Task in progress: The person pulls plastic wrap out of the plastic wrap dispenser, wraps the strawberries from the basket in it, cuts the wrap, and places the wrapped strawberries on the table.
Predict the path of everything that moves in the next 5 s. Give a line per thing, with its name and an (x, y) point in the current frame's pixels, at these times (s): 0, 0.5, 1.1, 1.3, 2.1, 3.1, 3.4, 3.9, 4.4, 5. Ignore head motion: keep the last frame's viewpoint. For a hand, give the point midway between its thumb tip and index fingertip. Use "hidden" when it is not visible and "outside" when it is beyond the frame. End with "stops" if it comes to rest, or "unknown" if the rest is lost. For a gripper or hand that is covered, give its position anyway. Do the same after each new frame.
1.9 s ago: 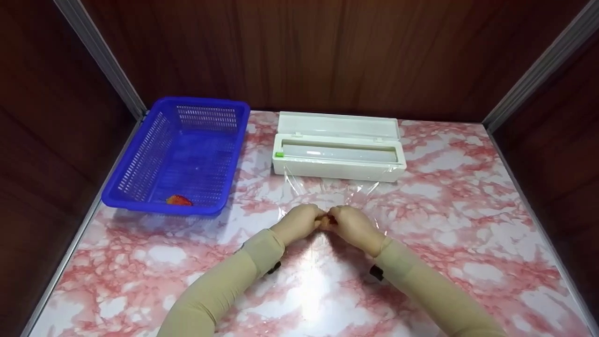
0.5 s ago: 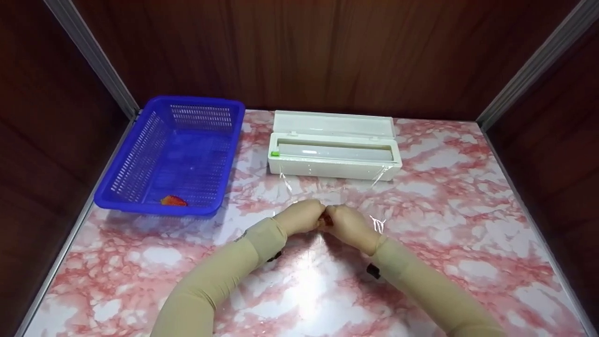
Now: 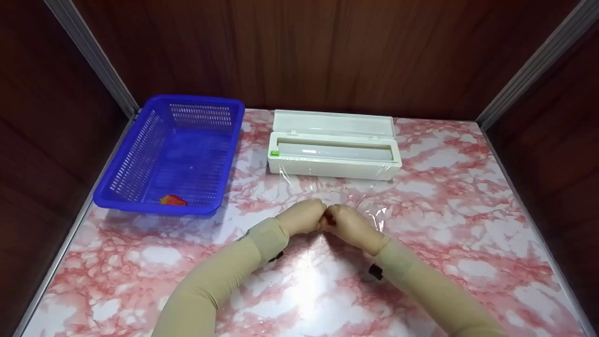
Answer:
red and yellow strawberry: (328, 219) (326, 222) (325, 222) (326, 222) (322, 213) (324, 201) (326, 201) (326, 201) (325, 201) (325, 195)
left hand: (326, 219) (324, 220) (327, 221) (325, 218) (325, 213) (330, 197) (332, 195) (333, 194) (331, 196) (325, 191)
right hand: (329, 219) (366, 232) (387, 218) (385, 210) (330, 214) (327, 202) (329, 199) (328, 196) (329, 199) (332, 192)

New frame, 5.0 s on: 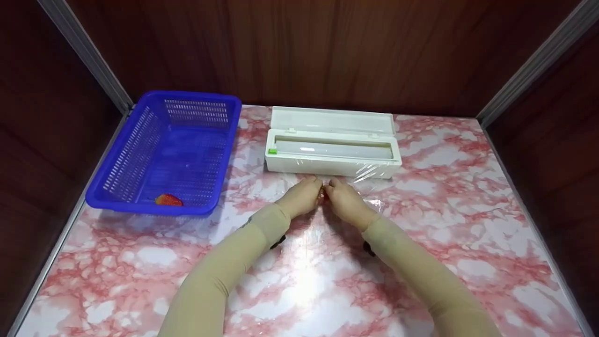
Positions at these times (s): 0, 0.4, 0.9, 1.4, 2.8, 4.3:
clear plastic wrap sheet: (332, 179) (332, 178) (326, 180) (322, 184) stops
left hand: (324, 190) (324, 190) (309, 187) (278, 182) (284, 151) (283, 150)
right hand: (330, 191) (329, 191) (330, 192) (330, 194) (285, 152) (286, 149)

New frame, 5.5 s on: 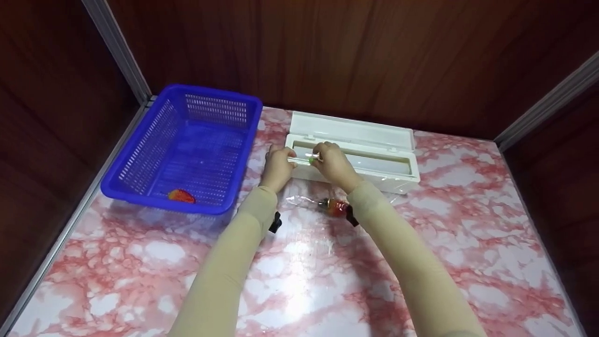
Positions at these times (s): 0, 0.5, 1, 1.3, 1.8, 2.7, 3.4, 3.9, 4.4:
green slide cutter: (312, 161) hidden hidden hidden hidden (411, 176) stops
left hand: (301, 159) (302, 158) (301, 158) (301, 158) (301, 158) (301, 157) (300, 151) (299, 153) (320, 160)
right hand: (318, 156) (321, 159) (379, 167) (387, 168) (405, 171) (419, 174) (381, 185) (337, 198) (335, 196)

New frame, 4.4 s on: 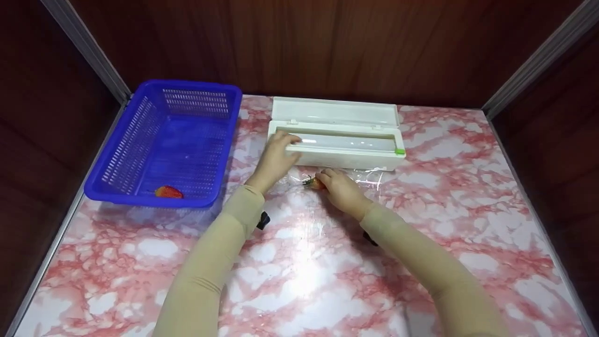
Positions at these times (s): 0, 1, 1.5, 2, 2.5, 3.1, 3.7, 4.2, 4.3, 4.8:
red and yellow strawberry: (316, 183) (320, 184) (320, 184) (316, 181) (318, 176) (324, 166) (320, 163) stops
left hand: (303, 144) (321, 181) (321, 177) (318, 173) (316, 168) (319, 154) (321, 154) (322, 158) (322, 159) (330, 158)
right hand: (323, 179) (327, 181) (328, 177) (323, 180) (325, 174) (331, 163) (325, 161) (323, 163) (325, 162) (332, 160)

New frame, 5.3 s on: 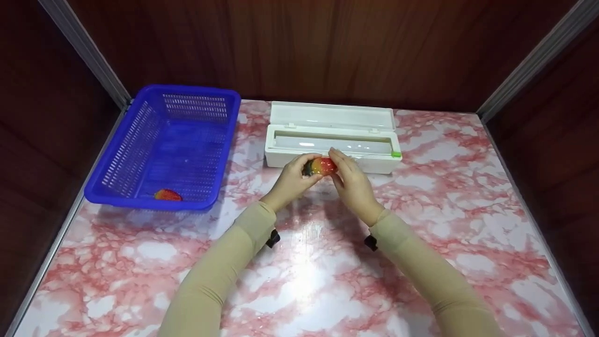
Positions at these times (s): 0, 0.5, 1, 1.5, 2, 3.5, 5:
red and yellow strawberry: (321, 167) (326, 165) (331, 166) (329, 167) (326, 168) (332, 190) (435, 158)
left hand: (327, 163) (329, 161) (335, 161) (335, 164) (332, 164) (335, 186) (324, 178)
right hand: (336, 159) (340, 154) (344, 152) (341, 155) (336, 157) (338, 191) (438, 158)

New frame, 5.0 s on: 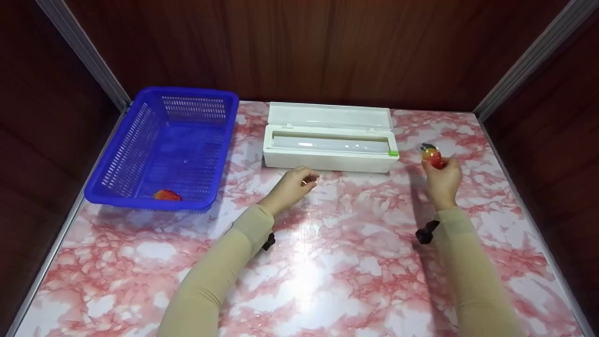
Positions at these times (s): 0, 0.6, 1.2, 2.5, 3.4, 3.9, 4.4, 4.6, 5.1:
red and yellow strawberry: (431, 156) (440, 171) (437, 172) stops
left hand: (322, 177) (320, 178) (320, 178) (303, 168) (289, 144) (290, 146) (290, 144) stops
right hand: (435, 157) (444, 171) (443, 171) (414, 140) (381, 151) (381, 149) (381, 147) (382, 145) (387, 144)

